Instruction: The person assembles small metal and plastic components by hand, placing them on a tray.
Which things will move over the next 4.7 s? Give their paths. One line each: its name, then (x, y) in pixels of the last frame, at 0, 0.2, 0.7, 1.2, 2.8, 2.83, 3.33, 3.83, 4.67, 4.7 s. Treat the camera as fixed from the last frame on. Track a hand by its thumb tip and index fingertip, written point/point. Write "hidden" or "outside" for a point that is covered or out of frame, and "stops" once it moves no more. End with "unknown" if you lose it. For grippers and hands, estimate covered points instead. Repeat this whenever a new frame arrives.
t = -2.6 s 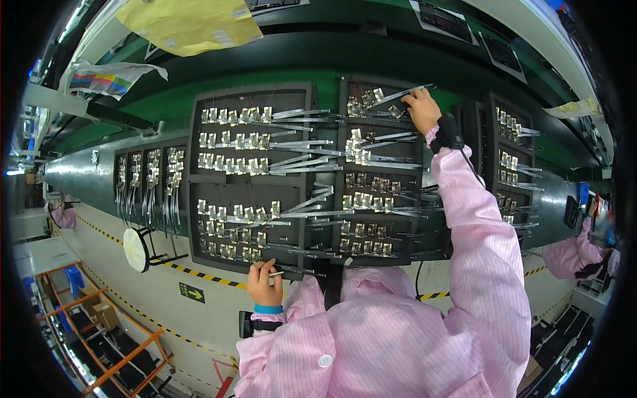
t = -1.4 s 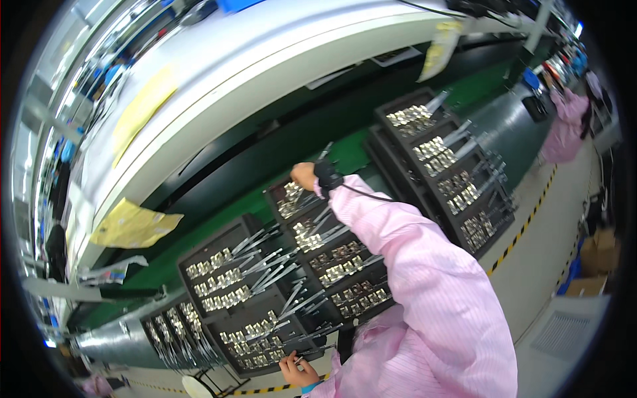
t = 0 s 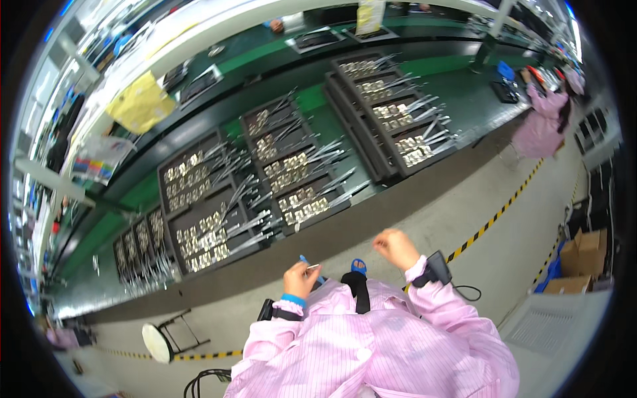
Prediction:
thin metal hand tool: (313, 267) (312, 272) (293, 272) (294, 274) (301, 270) (301, 270) (299, 270) hidden hidden hidden
pair of metal components with ribbon cables: hidden hidden hidden hidden (262, 117) (262, 117) (282, 97) (400, 64) (435, 135) (435, 136)
left hand: (317, 265)/(310, 272) (314, 265)/(309, 277) (294, 268)/(294, 269) (296, 271)/(295, 271) (303, 268)/(301, 269) (303, 269)/(301, 270) (303, 268)/(300, 270) (305, 274)/(301, 279) (316, 269)/(312, 276) (316, 268)/(312, 275)
right hand: (376, 246)/(375, 244) (354, 198)/(354, 197) (294, 138)/(290, 136) (287, 144)/(286, 140) (290, 115)/(288, 116) (290, 114)/(288, 115) (298, 96)/(298, 94) (418, 62)/(418, 61) (452, 131)/(451, 131) (451, 132)/(450, 132)

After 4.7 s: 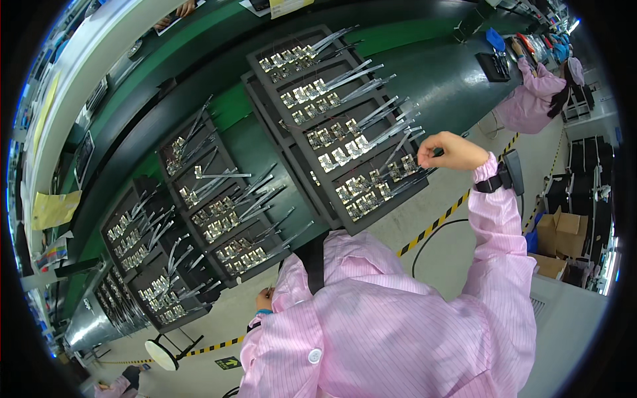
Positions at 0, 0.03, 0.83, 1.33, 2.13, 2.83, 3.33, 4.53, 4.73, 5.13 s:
thin metal hand tool: hidden hidden hidden hidden hidden hidden (274, 283) (313, 229) (315, 214) (314, 208)
black four-compartment foam tray: (335, 127) (335, 127) (335, 127) (335, 127) (335, 127) (335, 127) (335, 127) (338, 118) (340, 114) (340, 113)
pair of metal components with ribbon cables: (401, 167) (401, 168) (391, 168) (393, 171) (392, 172) (393, 179) (392, 179) (380, 176) stops
left hand: (274, 287)/(272, 293) (274, 287)/(271, 292) (276, 285)/(274, 289) (277, 284)/(274, 290) (277, 285)/(274, 291) (279, 286)/(275, 292) (278, 282)/(279, 287) (331, 226)/(325, 221) (333, 217)/(323, 213) (335, 213)/(321, 208)
right hand: (426, 165)/(425, 162) (425, 165)/(424, 163) (418, 170)/(415, 161) (423, 176)/(421, 168) (411, 183)/(412, 175) (412, 187)/(414, 185) (414, 176)/(415, 173) (409, 146)/(404, 146) (407, 147)/(402, 148) (404, 145)/(403, 145)

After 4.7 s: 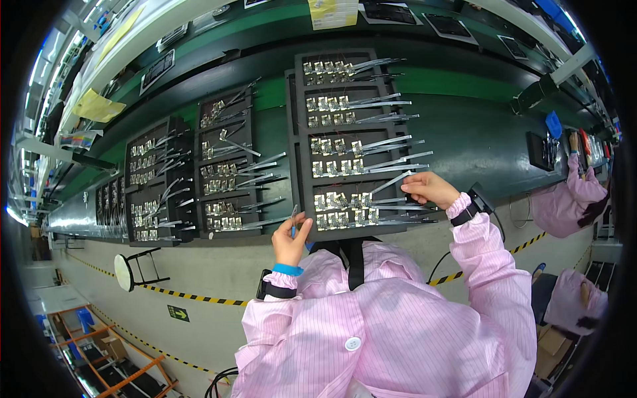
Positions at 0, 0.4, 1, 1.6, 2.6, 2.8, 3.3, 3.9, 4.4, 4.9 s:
thin metal hand tool: (295, 211) (297, 205) (288, 211) (275, 221) (262, 237) (251, 243) (238, 267) hidden hidden hidden
black four-compartment foam tray: (352, 133) (353, 132) (386, 119) (464, 138) (456, 137) (405, 91) stops
small metal component with ribbon cable: (223, 134) (223, 134) (223, 134) (223, 134) (223, 134) (223, 134) (229, 135) (308, 87) (353, 94) hidden
left hand: (308, 221)/(302, 214) (311, 218)/(304, 209) (302, 218)/(298, 209) (287, 222)/(284, 217) (267, 238)/(271, 240) (256, 241)/(261, 250) (240, 266)/(240, 274) (233, 272)/(235, 280) (237, 277)/(235, 285) (243, 276)/(242, 284)
right hand: (404, 188)/(402, 189) (402, 185)/(403, 186) (440, 178)/(435, 166) (495, 186)/(499, 185) (495, 175)/(496, 174) (435, 127)/(436, 126) (247, 145)/(251, 143) (350, 91)/(353, 91) (384, 105)/(386, 103) (291, 101)/(291, 98)

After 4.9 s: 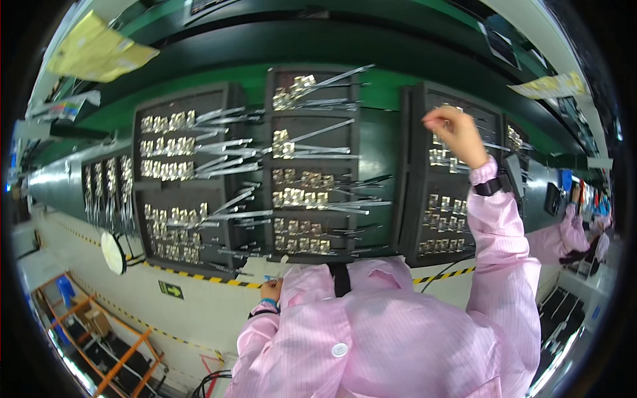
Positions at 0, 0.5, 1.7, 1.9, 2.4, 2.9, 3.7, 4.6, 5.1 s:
small metal component with ribbon cable: hidden (286, 137) (291, 123) (292, 121) (305, 129) (296, 133) (298, 133) (303, 124) (302, 126)
left hand: (282, 278)/(279, 285) (284, 288)/(285, 297) (290, 289)/(289, 292) stops
right hand: (431, 127)/(429, 122) (323, 150)/(323, 150) (311, 134)/(313, 131) (315, 125)/(318, 123) (328, 131)/(329, 129) (322, 135)/(318, 126) (309, 139)/(318, 127) (319, 134)/(323, 134) (318, 130)/(322, 131)

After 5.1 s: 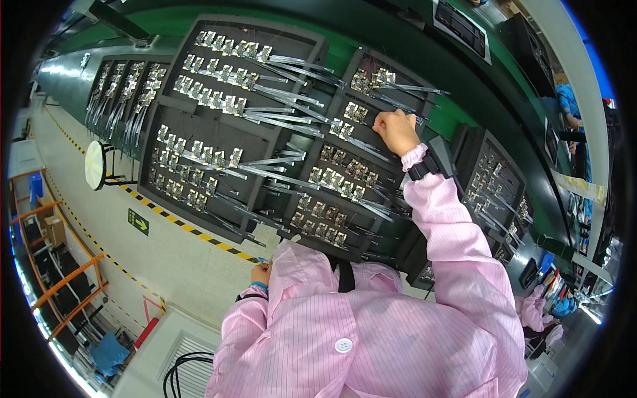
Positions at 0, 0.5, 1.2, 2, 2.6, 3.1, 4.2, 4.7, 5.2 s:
small metal component with ribbon cable: (378, 79) (381, 79) (366, 125) (358, 136) stops
small metal component with ribbon cable: (389, 78) (389, 78) (389, 78) (390, 81) (392, 84) (398, 72) (369, 141) stops
right hand: (375, 126)/(378, 128) (401, 90)/(403, 83) (381, 140)/(383, 139) (401, 86)/(403, 83) (396, 86)/(400, 84) (402, 75)/(407, 75) (391, 113)/(395, 111) (394, 98)/(395, 91) (396, 93)/(399, 94)

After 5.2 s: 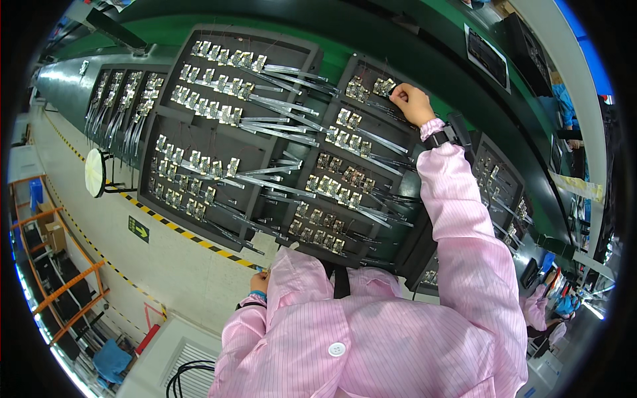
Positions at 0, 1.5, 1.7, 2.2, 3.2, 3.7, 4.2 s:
pair of metal components with ribbon cables: (383, 87) (374, 131) stops
pair of metal components with ribbon cables: (358, 92) (358, 92) (358, 92) (358, 91) (358, 93) (363, 90) (382, 83)
right hand: (391, 98)/(395, 98) (387, 130)/(390, 132) (382, 134)/(385, 135) (381, 102)/(384, 96) (376, 108)/(381, 104) (383, 103)/(381, 98) (400, 98)/(400, 95)

